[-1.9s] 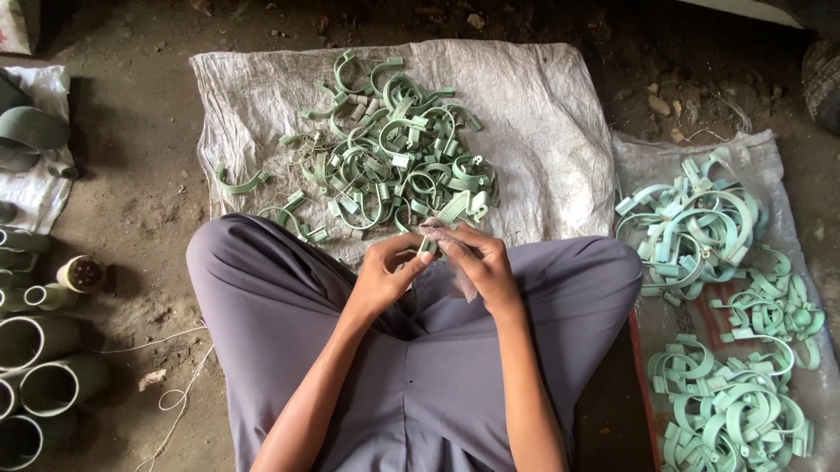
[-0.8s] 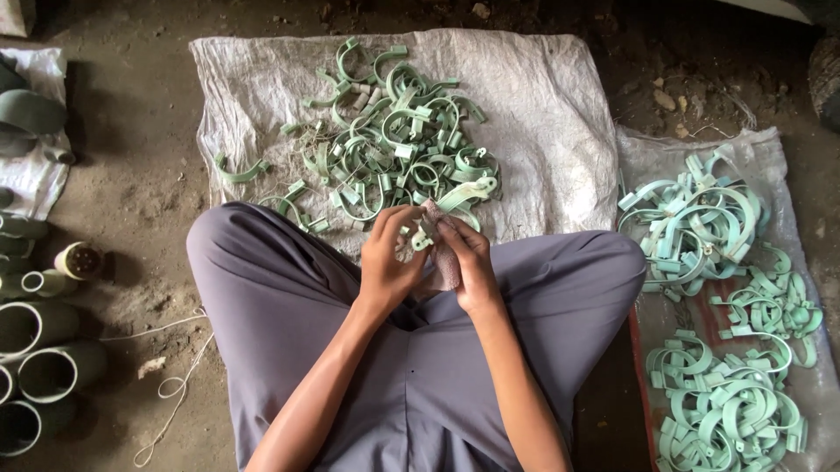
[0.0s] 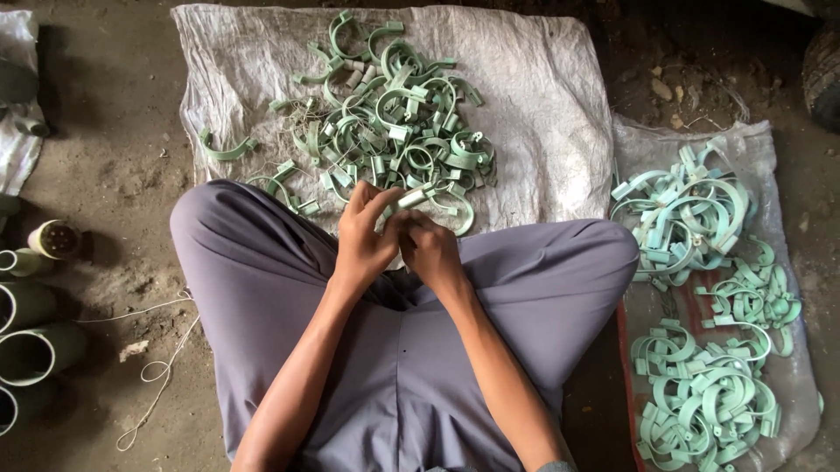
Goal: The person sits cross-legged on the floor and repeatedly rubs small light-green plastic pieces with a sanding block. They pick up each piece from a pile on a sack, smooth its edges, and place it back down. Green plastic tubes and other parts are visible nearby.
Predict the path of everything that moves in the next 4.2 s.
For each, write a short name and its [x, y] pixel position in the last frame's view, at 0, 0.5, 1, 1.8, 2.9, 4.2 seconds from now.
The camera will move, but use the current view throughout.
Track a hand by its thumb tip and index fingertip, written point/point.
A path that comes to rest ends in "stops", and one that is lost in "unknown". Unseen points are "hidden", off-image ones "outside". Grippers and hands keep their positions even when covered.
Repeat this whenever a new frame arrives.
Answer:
light-green curved plastic pipe clamp: [412, 199] [406, 198] [404, 195] [389, 190] [392, 188] [403, 195]
pinkish-brown sandpaper piece: [406, 244] [422, 225] [429, 209] [422, 212] [411, 243] [410, 255]
left hand: [404, 207]/[402, 194] [398, 204]/[398, 191] [399, 204]/[396, 190] [395, 200]/[391, 182] [391, 201]/[385, 183] [395, 203]/[397, 181]
right hand: [401, 227]/[397, 225] [420, 212]/[415, 204] [428, 206]/[424, 182] [425, 212]/[413, 182] [405, 219]/[393, 205] [402, 231]/[387, 212]

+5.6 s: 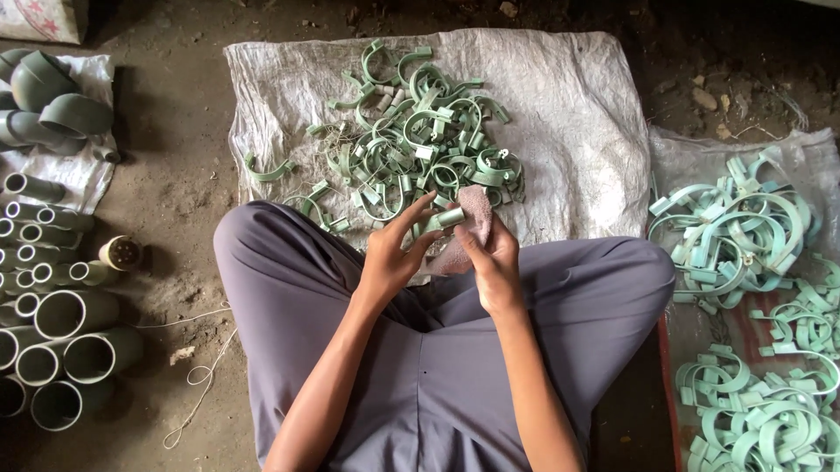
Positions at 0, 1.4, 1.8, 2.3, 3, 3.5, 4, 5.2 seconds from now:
light-green curved plastic pipe clamp: [442, 220] [434, 218] [432, 221] [430, 222] [424, 225] [440, 223] [455, 211] [441, 217]
pinkish-brown sandpaper piece: [469, 228] [462, 215] [455, 221] [440, 259] [432, 258] [452, 256] [467, 261] [456, 252]
left hand: [441, 234]/[433, 192] [430, 230]/[426, 213] [431, 232]/[428, 213] [431, 235]/[428, 216] [429, 232]/[430, 216] [432, 231]/[438, 213] [436, 231]/[436, 209] [432, 230]/[439, 216]
right hand: [455, 222]/[465, 196] [470, 227]/[452, 208] [464, 229]/[448, 210] [443, 234]/[426, 215] [435, 238]/[423, 214] [449, 225]/[445, 202] [481, 216]/[478, 193] [447, 225]/[443, 192]

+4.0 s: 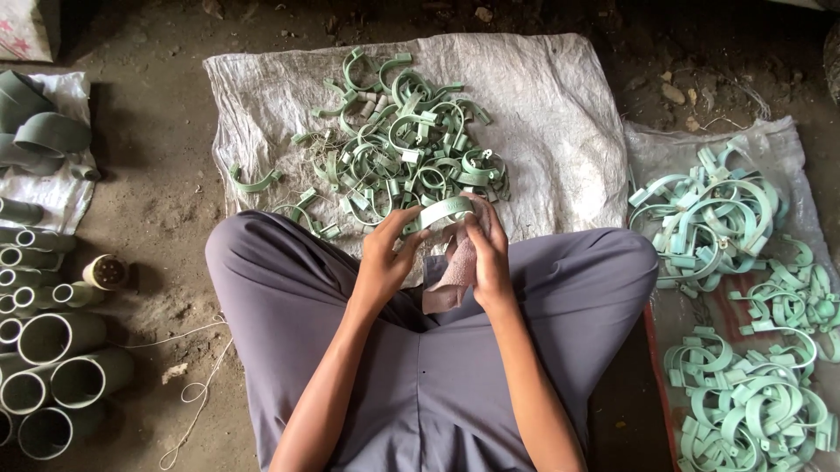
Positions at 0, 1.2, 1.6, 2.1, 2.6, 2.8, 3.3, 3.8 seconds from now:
light-green curved plastic pipe clamp: [445, 210] [432, 217] [433, 208] [429, 210] [428, 220] [423, 222] [427, 226] [437, 222]
pinkish-brown sandpaper piece: [459, 258] [448, 250] [441, 254] [428, 253] [449, 247] [428, 261] [441, 253] [459, 240]
left hand: [428, 230]/[426, 209] [424, 230]/[430, 215] [424, 230]/[430, 215] [420, 231]/[426, 218] [418, 235]/[424, 218] [423, 240]/[429, 229] [427, 239]/[428, 219] [428, 239]/[431, 215]
right hand: [470, 214]/[466, 192] [438, 223]/[432, 192] [432, 222]/[425, 192] [423, 229]/[417, 196] [418, 238]/[410, 205] [425, 236]/[416, 202] [435, 226]/[427, 192] [467, 215]/[457, 190]

